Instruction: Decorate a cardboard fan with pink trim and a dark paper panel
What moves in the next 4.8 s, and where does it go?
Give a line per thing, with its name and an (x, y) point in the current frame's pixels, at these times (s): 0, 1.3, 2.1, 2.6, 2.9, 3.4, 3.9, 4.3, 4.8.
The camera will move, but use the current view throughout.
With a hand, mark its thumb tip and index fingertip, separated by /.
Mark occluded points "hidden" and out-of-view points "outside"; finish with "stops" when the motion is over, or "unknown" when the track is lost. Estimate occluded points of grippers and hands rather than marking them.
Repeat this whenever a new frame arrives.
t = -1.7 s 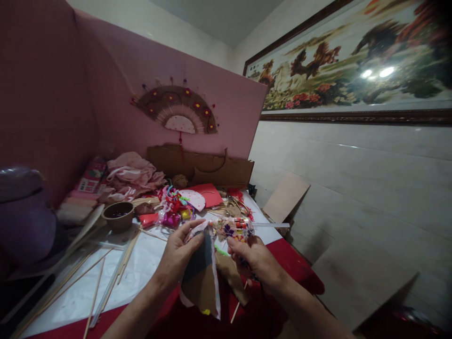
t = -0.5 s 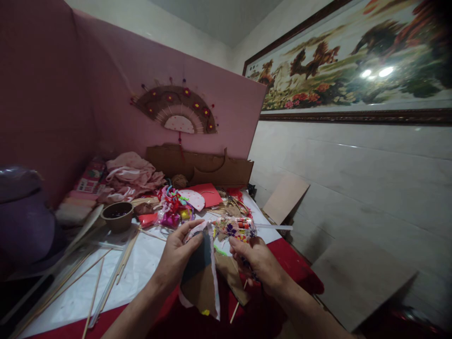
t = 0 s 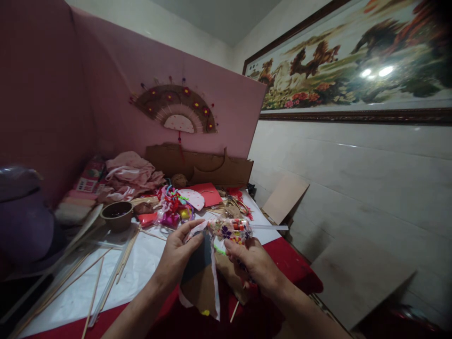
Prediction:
cardboard fan with pink trim and dark panel: (200, 271) (201, 273) (193, 272) (194, 270) (196, 276) (194, 284) (189, 290) (185, 292) (189, 282)
floral-patterned glue gun: (235, 233) (237, 231) (248, 219) (242, 223) (234, 227) (236, 220) stops
left hand: (205, 233)/(205, 220) (205, 232)/(205, 221) (202, 232)/(204, 224) (200, 232)/(200, 222) (206, 234)/(206, 224) (210, 244)/(205, 237) (209, 247)/(209, 235) (208, 248)/(207, 234) (204, 238)/(201, 226)
right hand: (224, 239)/(233, 258) (227, 237)/(234, 256) (241, 219)/(234, 228) (246, 229)/(244, 218) (237, 219)/(230, 216) (226, 245)/(211, 231) (227, 241)/(211, 239) (226, 243)/(206, 241) (235, 236)/(225, 210)

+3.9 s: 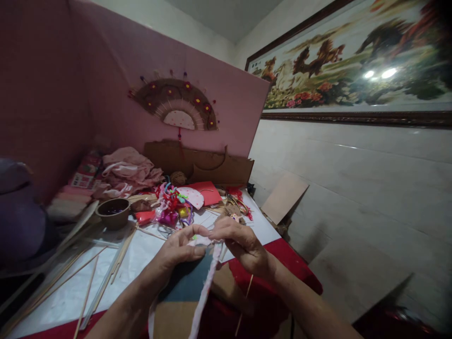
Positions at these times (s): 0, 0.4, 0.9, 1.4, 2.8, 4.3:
cardboard fan with pink trim and dark panel: (186, 294) (182, 296) (186, 285) (185, 281) (188, 262) (190, 210)
left hand: (208, 249)/(208, 235) (207, 249)/(206, 235) (203, 239)/(200, 226) (201, 236)/(195, 223) (191, 224)/(184, 213) (181, 217)/(180, 220)
right hand: (227, 242)/(210, 240) (226, 245)/(206, 242) (236, 237)/(226, 210) (239, 251)/(238, 220) (233, 241)/(233, 214) (204, 224)/(206, 228)

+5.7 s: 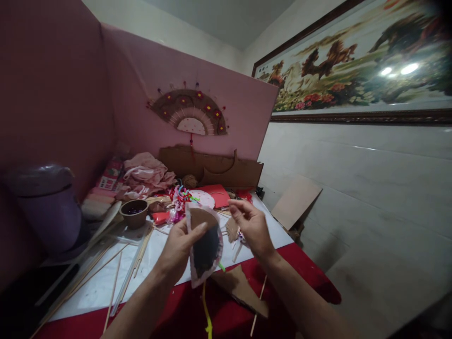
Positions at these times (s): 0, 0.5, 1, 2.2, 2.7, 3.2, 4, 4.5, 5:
cardboard fan with pink trim and dark panel: (205, 244) (176, 226) (179, 227) (228, 227) (232, 230) (222, 230) (196, 231) (188, 229) (192, 233)
floral-patterned glue gun: (242, 235) (242, 235) (242, 235) (252, 227) (258, 225) (289, 211) (242, 218) (226, 218) (228, 217)
brown cardboard scrap: (239, 287) (239, 287) (220, 250) (245, 255) (245, 255) (245, 255) hidden hidden hidden
yellow pipe cleaner: (206, 309) (206, 309) (203, 302) (226, 282) stops
left hand: (209, 224)/(210, 220) (177, 210)/(171, 203) (181, 211)/(176, 205) (224, 205)/(226, 207) (227, 208)/(229, 209) unknown
right hand: (230, 208)/(228, 203) (216, 258)/(218, 251) (218, 241)/(215, 240) (252, 234)/(250, 226) (257, 232)/(254, 223) (287, 215)/(280, 214) (230, 234)/(222, 237) (216, 230)/(215, 243) (220, 227)/(215, 241)

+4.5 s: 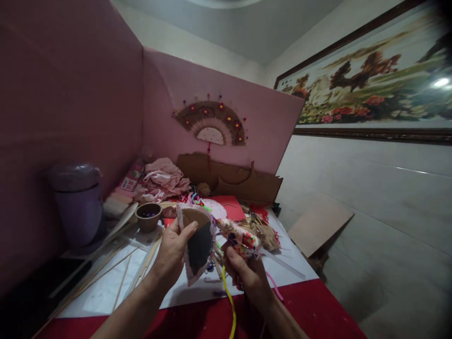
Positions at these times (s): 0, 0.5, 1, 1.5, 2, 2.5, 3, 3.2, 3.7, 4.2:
cardboard fan with pink trim and dark panel: (198, 242) (202, 247) (204, 256) (204, 255) (202, 256) stops
left hand: (199, 221)/(199, 215) (205, 228)/(208, 225) (211, 235)/(213, 235) stops
right hand: (228, 249)/(225, 263) (232, 247)/(225, 261) (230, 246)/(226, 262) (230, 247)/(228, 262) (229, 248)/(229, 264) (231, 246)/(232, 264) (230, 249)/(237, 266) (233, 252)/(239, 273) (234, 255)/(243, 279) (233, 256)/(244, 277)

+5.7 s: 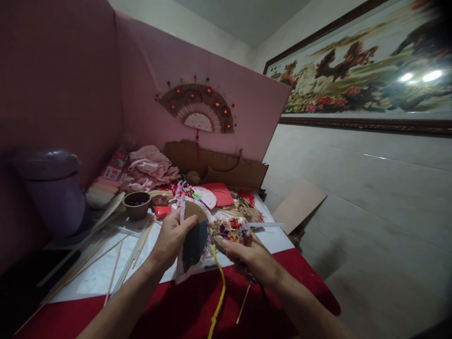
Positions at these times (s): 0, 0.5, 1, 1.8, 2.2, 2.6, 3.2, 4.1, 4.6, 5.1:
cardboard fan with pink trim and dark panel: (194, 237) (194, 241) (194, 242) (194, 245) (194, 247) (195, 248) (196, 250) stops
left hand: (200, 216)/(201, 214) (202, 219)/(203, 219) (202, 220)/(202, 221) (203, 222)/(205, 221) (204, 223)/(205, 223) (205, 225)/(205, 225) (207, 227)/(207, 227) (208, 230)/(211, 229) (205, 228)/(207, 229) (210, 230)/(212, 230)
right hand: (222, 240)/(234, 256) (222, 233)/(233, 254) (223, 232)/(233, 255) (221, 231)/(231, 249) (220, 233)/(230, 250) (221, 230)/(229, 248) (222, 230)/(234, 246) (221, 230)/(233, 247) (224, 233)/(236, 254) (221, 232)/(233, 252)

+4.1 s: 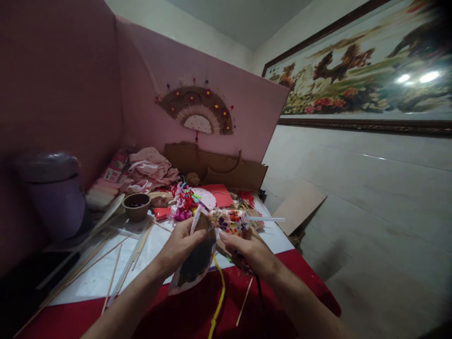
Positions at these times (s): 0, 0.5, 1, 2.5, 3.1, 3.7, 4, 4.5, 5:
cardboard fan with pink trim and dark panel: (196, 254) (195, 252) (195, 254) (192, 249) (193, 247) (195, 246) (195, 246) stops
floral-patterned glue gun: (232, 222) (233, 226) (231, 224) (234, 226) (259, 219) (255, 228) (252, 234) stops
left hand: (208, 232)/(211, 230) (205, 230)/(207, 230) (209, 232)/(211, 231) (203, 226)/(204, 226) (201, 225)/(201, 227) (202, 222)/(205, 221) (200, 218)/(203, 218) stops
right hand: (221, 231)/(232, 248) (223, 234)/(235, 255) (220, 233)/(232, 253) (224, 233)/(233, 256) (256, 221)/(256, 227) (233, 224)/(229, 232) (211, 222)/(212, 233) (213, 221)/(207, 234) (212, 220)/(210, 238)

